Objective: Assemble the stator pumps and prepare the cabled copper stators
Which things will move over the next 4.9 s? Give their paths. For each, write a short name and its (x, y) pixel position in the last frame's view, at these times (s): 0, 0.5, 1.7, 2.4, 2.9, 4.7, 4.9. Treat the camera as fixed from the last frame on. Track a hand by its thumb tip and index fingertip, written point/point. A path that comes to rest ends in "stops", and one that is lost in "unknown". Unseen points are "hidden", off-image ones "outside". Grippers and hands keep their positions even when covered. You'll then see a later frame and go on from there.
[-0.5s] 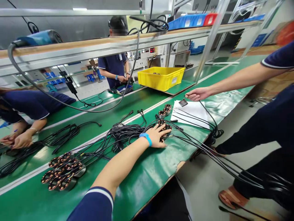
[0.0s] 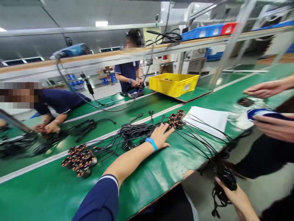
bunch of copper stators with black cables: (80, 160) (74, 161) (71, 171) (74, 169) (68, 169) (99, 169) (95, 180)
second bunch of copper stators with black cables: (175, 122) (159, 126) (159, 126) (159, 126) (159, 126) hidden hidden
left hand: (168, 147)/(172, 130) (94, 160)/(92, 150) (75, 180)/(79, 173) (124, 172)/(120, 157) (148, 163)/(157, 149) (106, 150)/(107, 145) (100, 157)/(103, 150)

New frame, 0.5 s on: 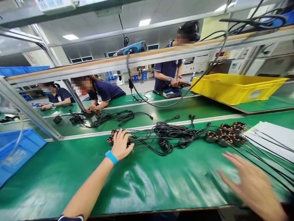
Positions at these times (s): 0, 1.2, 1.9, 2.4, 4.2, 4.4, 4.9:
bunch of copper stators with black cables: (119, 139) (115, 146) (115, 146) (114, 144) (132, 154) (129, 161) (134, 156)
copper stator with black cable: (76, 119) (76, 119) (76, 119) (76, 119) (76, 119) (76, 119) (103, 109)
copper stator with black cable: (98, 114) (98, 114) (98, 114) (98, 114) (98, 114) (98, 114) (122, 107)
left hand: (134, 143)/(133, 134) (117, 154)/(120, 150) (164, 164)/(158, 149) (186, 166)/(200, 156) (142, 138)/(142, 135) (138, 143)/(140, 138) (108, 121)/(105, 114)

